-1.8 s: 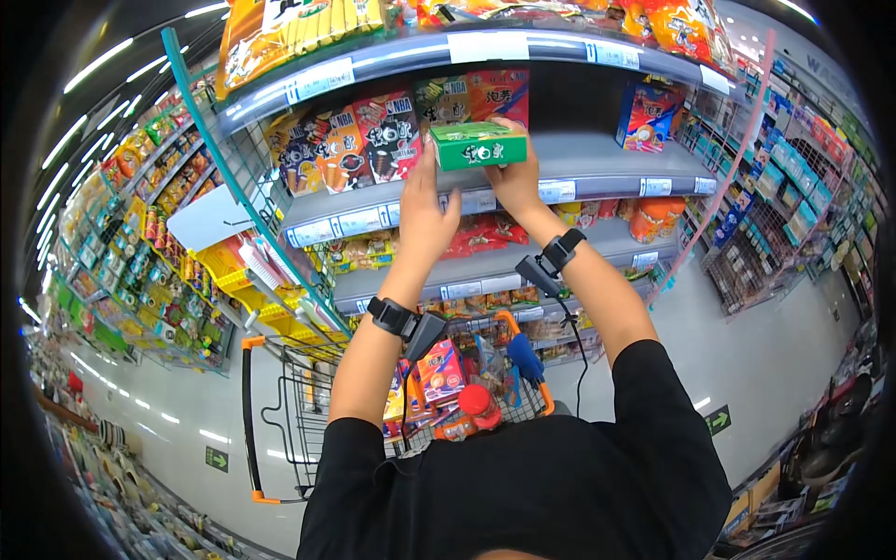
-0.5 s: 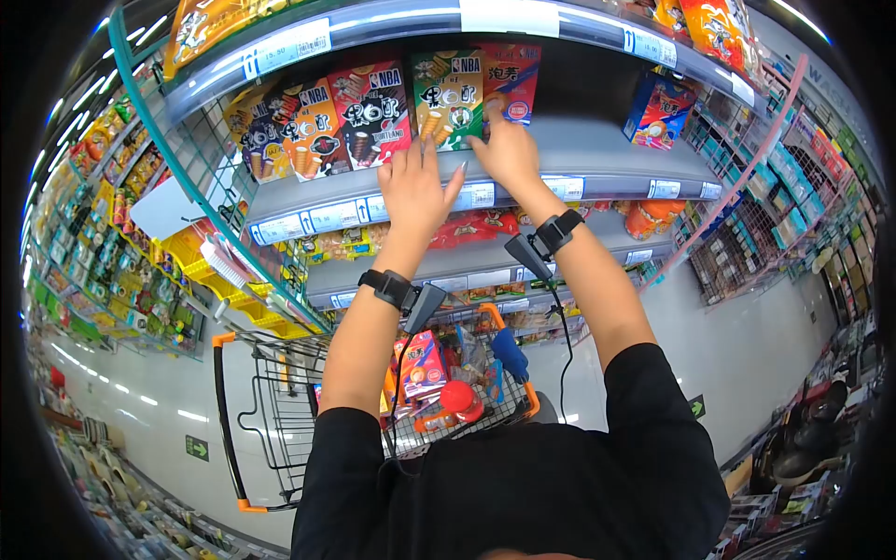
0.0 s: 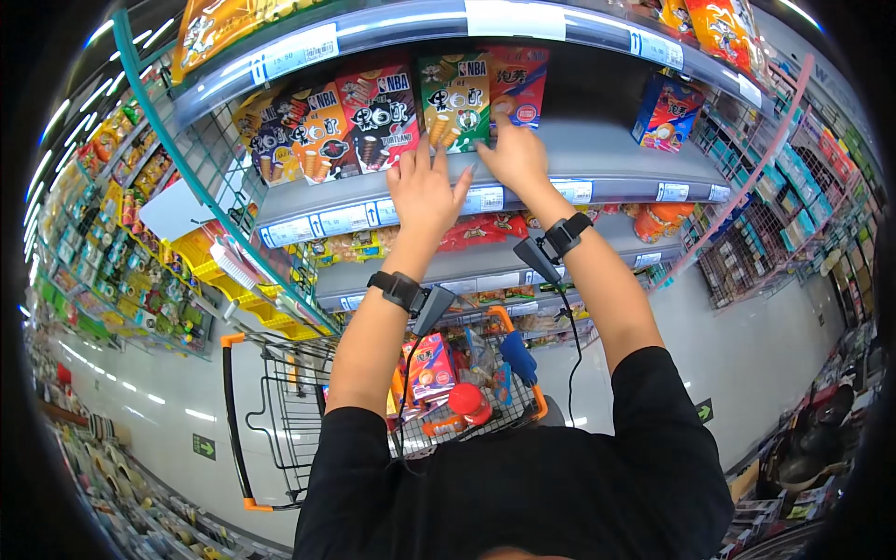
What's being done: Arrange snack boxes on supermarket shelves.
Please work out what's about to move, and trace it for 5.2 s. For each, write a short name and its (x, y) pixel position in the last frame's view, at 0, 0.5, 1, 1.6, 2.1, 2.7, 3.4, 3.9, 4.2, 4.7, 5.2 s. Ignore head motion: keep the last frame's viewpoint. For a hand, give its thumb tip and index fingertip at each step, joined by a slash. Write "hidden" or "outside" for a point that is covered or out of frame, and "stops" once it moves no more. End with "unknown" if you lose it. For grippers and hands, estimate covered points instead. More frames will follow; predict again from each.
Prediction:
pink puff snack box: (428, 365) (428, 365) (428, 365) (428, 365) (428, 365) (428, 365) (431, 364) (448, 365) (508, 349) (602, 320) (650, 331)
left hand: (467, 169)/(441, 144) (467, 171)/(440, 148) (467, 170)/(443, 147) (467, 171)/(445, 145) (465, 177)/(454, 144) (442, 417)/(421, 396) (439, 396)/(427, 392) (466, 395)/(433, 372) (524, 410)/(502, 366) (609, 358)/(564, 311) (649, 361)/(636, 326)
right hand: (480, 145)/(495, 123) (491, 143)/(492, 124) (490, 144)/(480, 139) (487, 141)/(478, 137) (486, 138)/(491, 133) (442, 360)/(436, 345) (446, 392)/(454, 369) (475, 359)/(475, 353) (544, 365)/(536, 353) (645, 371)/(656, 325) (669, 397)/(693, 380)

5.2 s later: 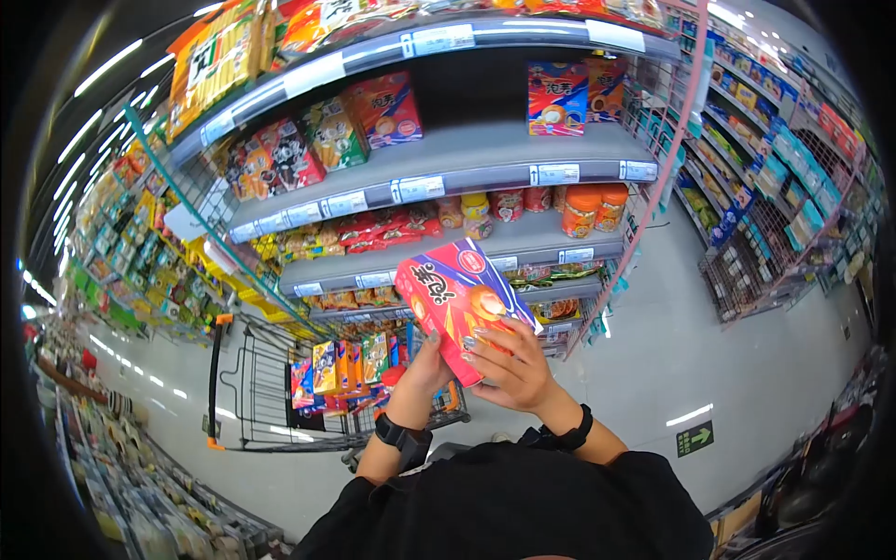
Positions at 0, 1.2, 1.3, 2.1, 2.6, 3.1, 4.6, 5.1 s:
pink puff snack box: (466, 308) (349, 285) (342, 283) (312, 265) (312, 265) (328, 252) (364, 208) (387, 117)
left hand: (429, 330)/(463, 305) (315, 307)/(358, 279) (304, 298)/(345, 271) (282, 276)/(332, 251) (282, 268)/(327, 243) (318, 260)/(347, 242) (347, 232)/(310, 182) (374, 153)/(341, 125)
right hand: (474, 380)/(473, 358) (386, 345)/(370, 318) (377, 343)/(360, 320) (336, 298)/(328, 261) (331, 291)/(330, 251) (335, 282)/(349, 217) (383, 213)/(393, 177) (400, 137)/(416, 107)

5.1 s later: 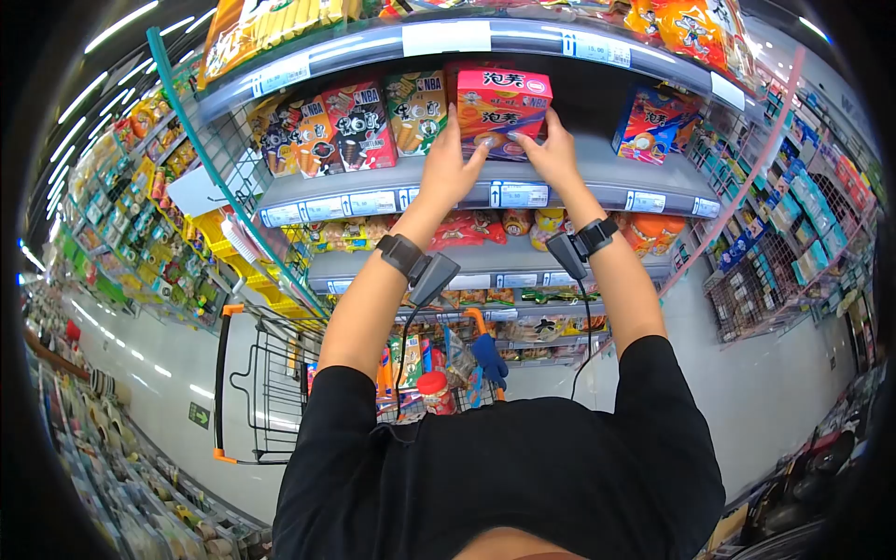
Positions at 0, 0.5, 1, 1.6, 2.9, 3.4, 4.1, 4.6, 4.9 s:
pink puff snack box: (503, 109) (491, 114) (486, 110) stops
left hand: (488, 147)/(449, 105) (485, 149)/(449, 113) (491, 155)/(470, 123) (494, 158)/(472, 137) (494, 161)/(475, 147) (493, 162)/(475, 148) unknown
right hand: (514, 135)/(533, 106) (502, 142)/(522, 116) (508, 145)/(525, 126) (508, 145)/(521, 121) (517, 62)/(495, 67) (518, 62)/(490, 71) (519, 59)/(487, 69) (518, 59)/(484, 71) (523, 65)/(491, 79)

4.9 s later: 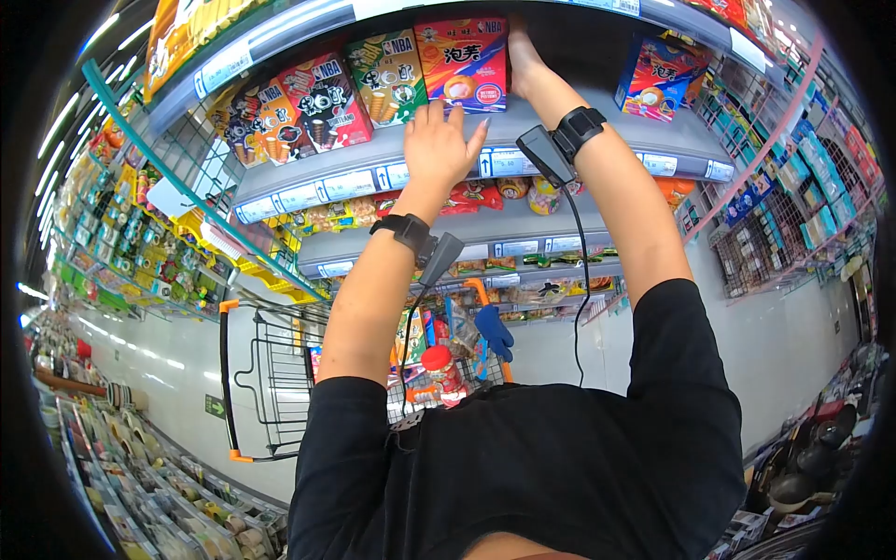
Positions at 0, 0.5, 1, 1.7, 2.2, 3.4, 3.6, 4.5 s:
yellow and purple NBA snack box: hidden hidden (367, 354) (367, 354) (367, 354) (375, 351) (379, 346) (418, 356)
black shopping cart with orange corners: (392, 367) (392, 367) (392, 367) (389, 379) (395, 379) (366, 378) stops
left hand: (481, 125)/(458, 109) (476, 125)/(459, 111) (470, 379)/(467, 365) (477, 415)/(469, 421) (488, 413)/(480, 416) (383, 375)/(366, 371) (383, 371)/(366, 369) (394, 354)/(407, 350)
right hand: (508, 14)/(472, 33) (509, 81)/(533, 57) (475, 375)/(467, 361) (489, 426)/(494, 416) (494, 424)/(501, 414) (386, 373)/(399, 363) (388, 366)/(406, 360) (434, 340)/(424, 343)

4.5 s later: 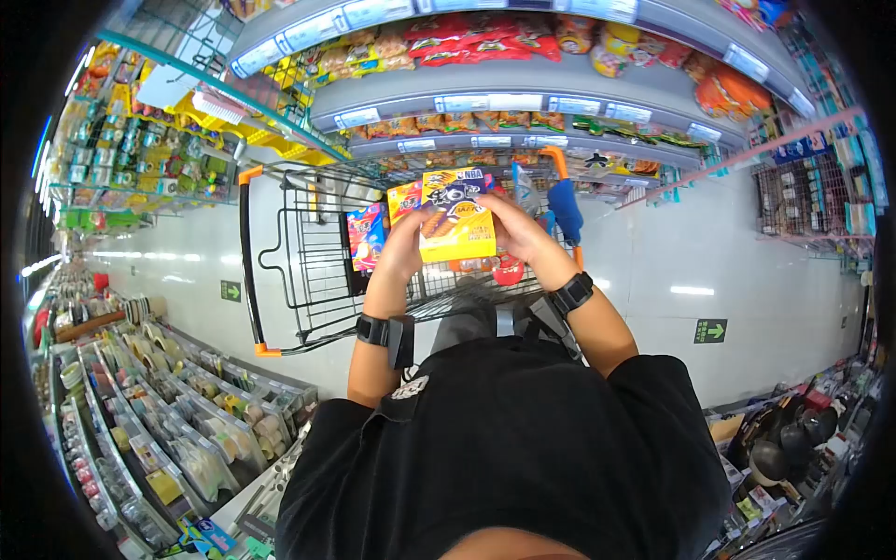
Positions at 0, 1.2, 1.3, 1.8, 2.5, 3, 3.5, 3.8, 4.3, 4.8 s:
yellow and purple NBA snack box: (456, 216) (558, 246) (540, 237) (440, 192) (372, 157) (377, 137) (383, 132) stops
left hand: (427, 212)/(443, 208) (491, 227)/(489, 171) (464, 216)/(463, 163) (340, 177)/(380, 150) (282, 174)/(312, 139) (293, 147)/(331, 108) (300, 139)/(348, 100) stops
right hand: (478, 197)/(464, 199) (616, 242)/(567, 237) (597, 225)/(548, 218) (470, 158)/(423, 179) (385, 102)/(336, 142) (402, 75)/(357, 106) (414, 76)/(368, 109) stops

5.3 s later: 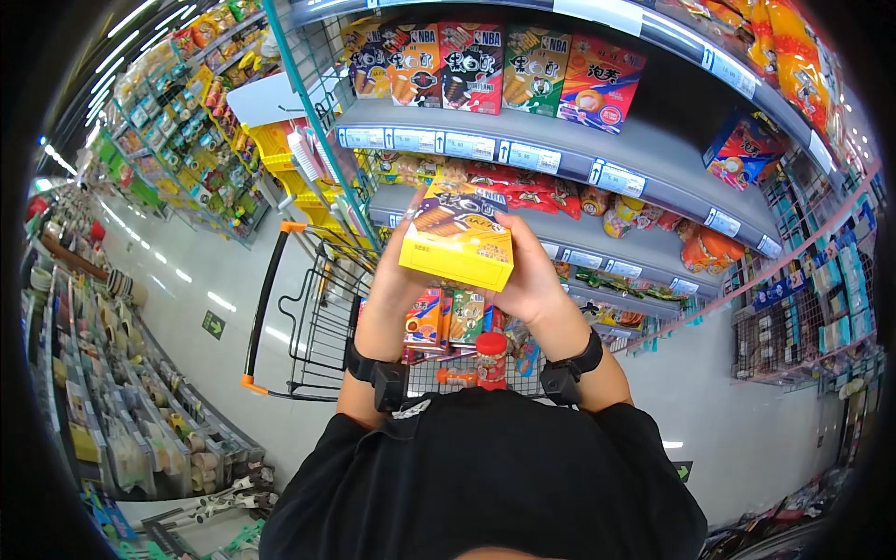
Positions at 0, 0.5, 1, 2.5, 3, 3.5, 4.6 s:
yellow and purple NBA snack box: (459, 235) (443, 206) (363, 107) (356, 67) stops
left hand: (407, 216)/(430, 195) (437, 253)/(416, 207) (364, 137)/(327, 100) (386, 115)/(349, 84) (389, 114)/(362, 83) (387, 116)/(364, 86) (377, 132)/(361, 90)
right hand: (502, 211)/(465, 214) (484, 241)/(482, 187) (389, 105)/(384, 65) (384, 88)/(392, 82) (380, 94)/(389, 93) (382, 98)/(387, 99) (374, 113)/(368, 98)

